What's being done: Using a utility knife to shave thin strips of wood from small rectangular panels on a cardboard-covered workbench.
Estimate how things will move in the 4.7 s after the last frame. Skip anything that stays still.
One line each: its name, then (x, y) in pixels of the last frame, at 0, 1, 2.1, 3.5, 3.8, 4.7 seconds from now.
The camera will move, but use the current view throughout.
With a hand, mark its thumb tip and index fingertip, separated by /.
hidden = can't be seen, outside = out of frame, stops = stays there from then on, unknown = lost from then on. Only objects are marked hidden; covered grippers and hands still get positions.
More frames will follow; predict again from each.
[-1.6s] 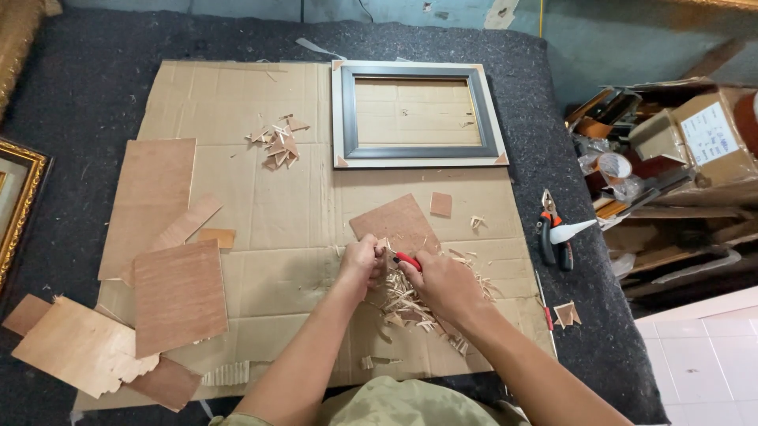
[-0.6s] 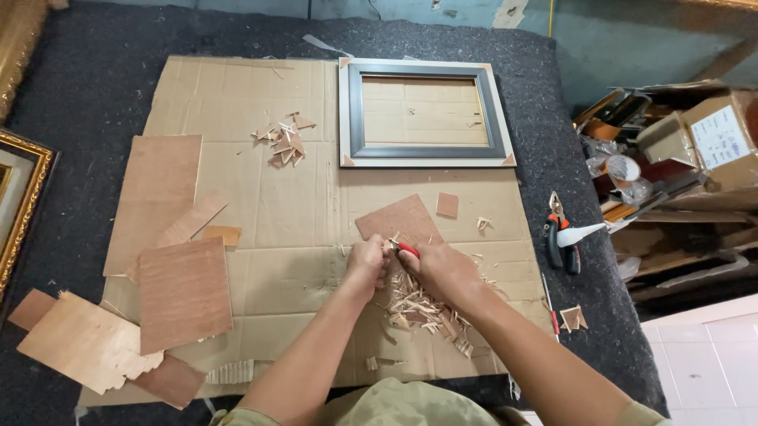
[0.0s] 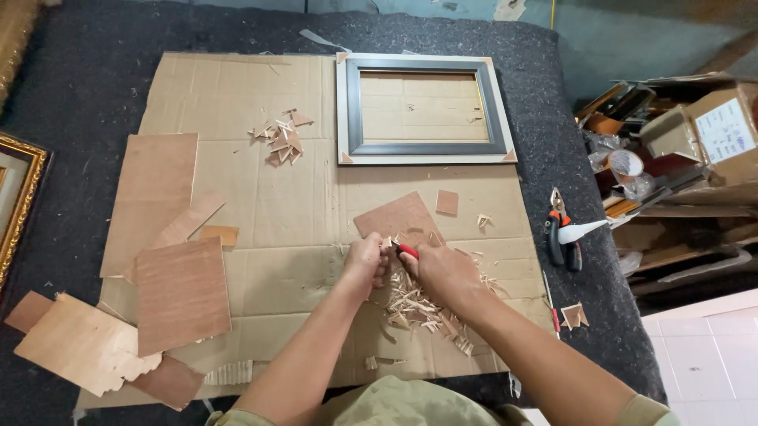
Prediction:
red utility knife: (409, 251) (436, 241) (437, 253) (411, 260) (412, 257) (424, 265)
small triangular wood piece: (387, 243) (401, 256) (403, 251) (387, 249) stops
left hand: (383, 242)/(388, 252) (418, 260)/(409, 262) (411, 254)/(409, 251) (389, 256)/(386, 257) (390, 254)/(385, 256) (387, 251)/(386, 247)

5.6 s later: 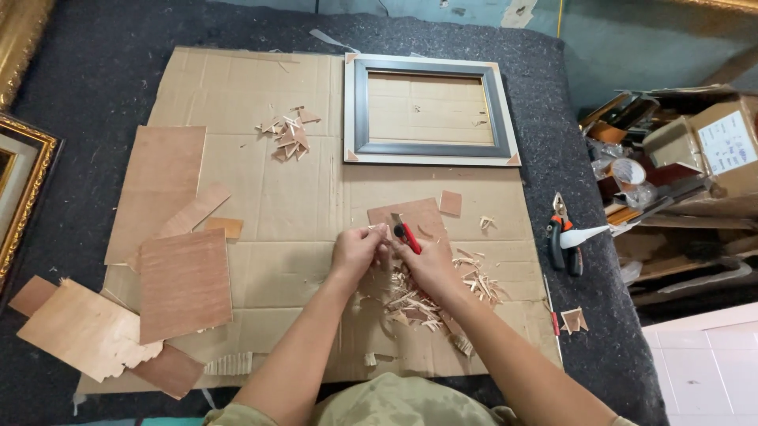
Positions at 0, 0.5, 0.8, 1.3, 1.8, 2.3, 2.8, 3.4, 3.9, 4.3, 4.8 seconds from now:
red utility knife: (410, 238) (413, 253) (410, 253) (403, 241) (408, 249) (405, 249) (403, 246) (417, 243) (479, 226) (483, 230) (471, 223)
small triangular wood piece: (380, 230) (383, 235) (383, 235) (384, 234) (383, 234) (383, 234) (383, 236) (382, 235) (382, 231) (380, 224) (362, 216)
left hand: (385, 230)/(388, 245) (377, 229)/(382, 238) (377, 230)/(384, 240) (378, 233)/(385, 241) (377, 232)/(384, 240) (379, 232)/(383, 242) (379, 233)/(382, 243) (382, 235)/(387, 240) (386, 224)/(388, 239) (392, 239)/(382, 236) (364, 225)/(367, 236)
right hand: (390, 241)/(399, 262) (401, 254)/(416, 268) (401, 253)/(414, 267) (392, 237)/(408, 254) (404, 249)/(414, 269) (399, 248)/(410, 263) (398, 247)/(411, 264) (413, 238)/(419, 271) (480, 238)/(484, 226) (482, 242)/(485, 231) (465, 233)/(475, 221)

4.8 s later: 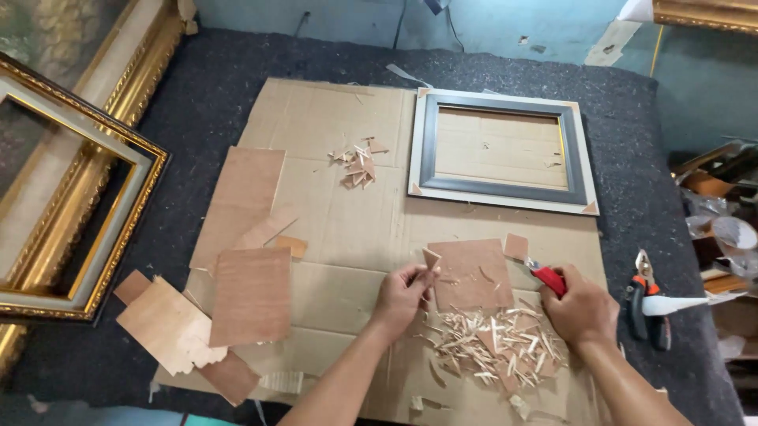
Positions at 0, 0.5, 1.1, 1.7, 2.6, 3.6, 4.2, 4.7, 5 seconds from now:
red utility knife: (550, 279) (559, 281) (560, 284) (558, 283) (560, 290) (559, 285) (564, 258) (533, 287) (553, 283)
small triangular wood piece: (431, 258) (363, 166) stops
left hand: (435, 271)/(437, 282) (356, 173)/(357, 172) (392, 245)/(385, 218) (395, 252)/(393, 233) (399, 279)/(393, 255) (396, 279)/(391, 256) (401, 269)/(396, 250) (506, 359)/(505, 325) (517, 353)/(525, 337)
right hand: (543, 290)/(554, 277) (551, 288)/(561, 275) (554, 289)/(562, 281) (550, 291)/(565, 284) (557, 302)/(571, 295) (554, 297)/(565, 288) (543, 269)/(546, 267) (523, 297)/(519, 294) (540, 283)/(537, 290)

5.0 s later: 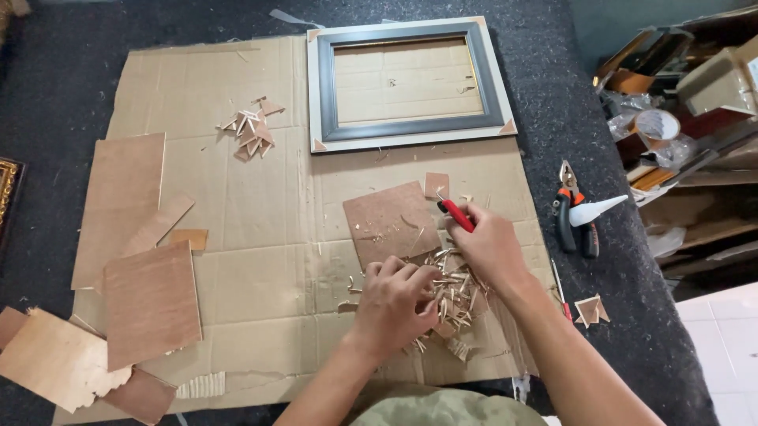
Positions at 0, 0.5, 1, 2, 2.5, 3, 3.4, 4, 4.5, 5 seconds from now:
red utility knife: (458, 217) (445, 187) (493, 190) (405, 188) (382, 195) (379, 200) (379, 203) (404, 233) (410, 222) (396, 196)
square plywood board: (391, 225) (392, 226) (387, 206) (373, 210) stops
small square plywood piece: (437, 186) (437, 195) (469, 184) (374, 205) (371, 205) (371, 206) (374, 209) (382, 201) (379, 186) (383, 204)
left hand: (435, 298)/(437, 280) (383, 263)/(355, 202) (363, 226)/(358, 195) (360, 208)/(369, 203) (367, 206)/(365, 210) (369, 205)/(362, 210) (371, 211)/(362, 209) (371, 214)/(362, 213) (370, 191)/(367, 177) (373, 212)/(373, 212)
right hand: (445, 220)/(445, 228) (437, 209)/(450, 192) (473, 192)/(472, 205) (391, 198)/(389, 208) (381, 204)/(393, 204) (377, 203)/(394, 207) (376, 211)/(394, 219) (401, 242)/(416, 250) (407, 233)/(415, 249) (392, 205)/(406, 220)

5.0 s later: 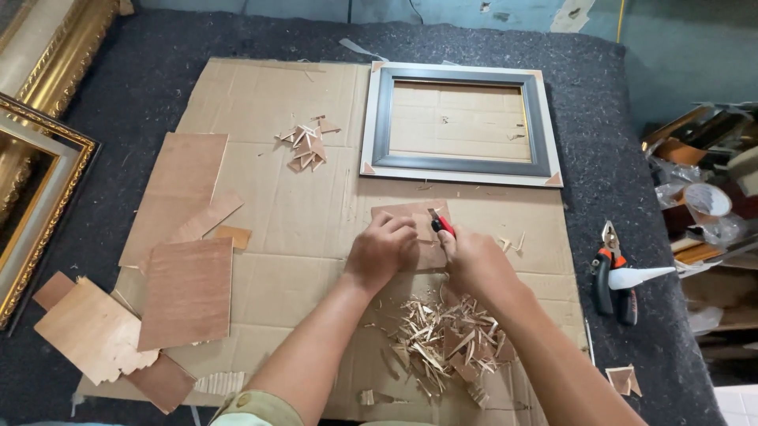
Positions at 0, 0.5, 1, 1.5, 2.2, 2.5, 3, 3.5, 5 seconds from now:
red utility knife: (443, 227) (426, 225) (424, 224) (444, 250) (476, 252) (465, 245) (452, 271) (437, 262) (417, 261)
small square plywood piece: (420, 231) (415, 231) (415, 234) (424, 229) (426, 228) (435, 254) (403, 244) (409, 251) (397, 240)
left hand: (414, 238)/(414, 238) (415, 234)/(408, 236) (416, 235)/(408, 236) (421, 235)/(409, 234) (417, 232)/(413, 230) (433, 253)/(437, 254) (398, 243)/(401, 241) (398, 273)/(411, 265) (387, 236)/(394, 250)
right hand: (439, 236)/(448, 252) (427, 231)/(439, 227) (429, 232)/(439, 228) (446, 260)/(454, 270) (458, 262)/(467, 277) (446, 260)/(450, 274) (434, 294)/(440, 309) (411, 260)/(421, 282) (408, 258)/(426, 278)

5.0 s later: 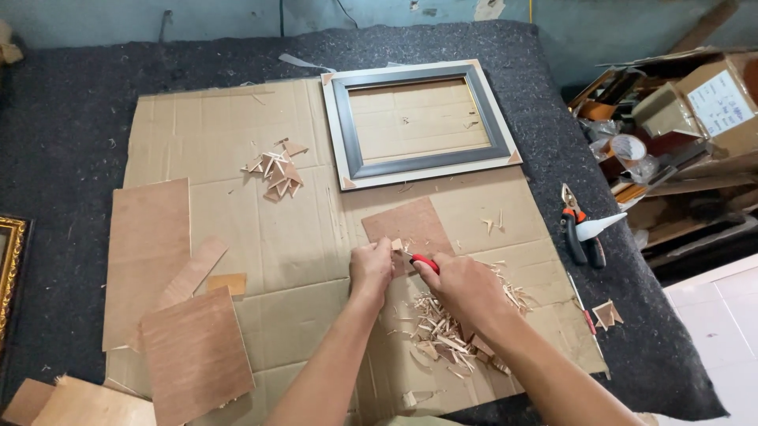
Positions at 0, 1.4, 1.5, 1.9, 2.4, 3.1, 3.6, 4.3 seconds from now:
right hand: (419, 262)/(435, 275) (417, 261)/(436, 274) (417, 260)/(435, 272) (417, 264)/(438, 274) (417, 251)/(431, 268) (417, 260)/(433, 273) (413, 258)/(430, 267) (417, 239)/(425, 274)

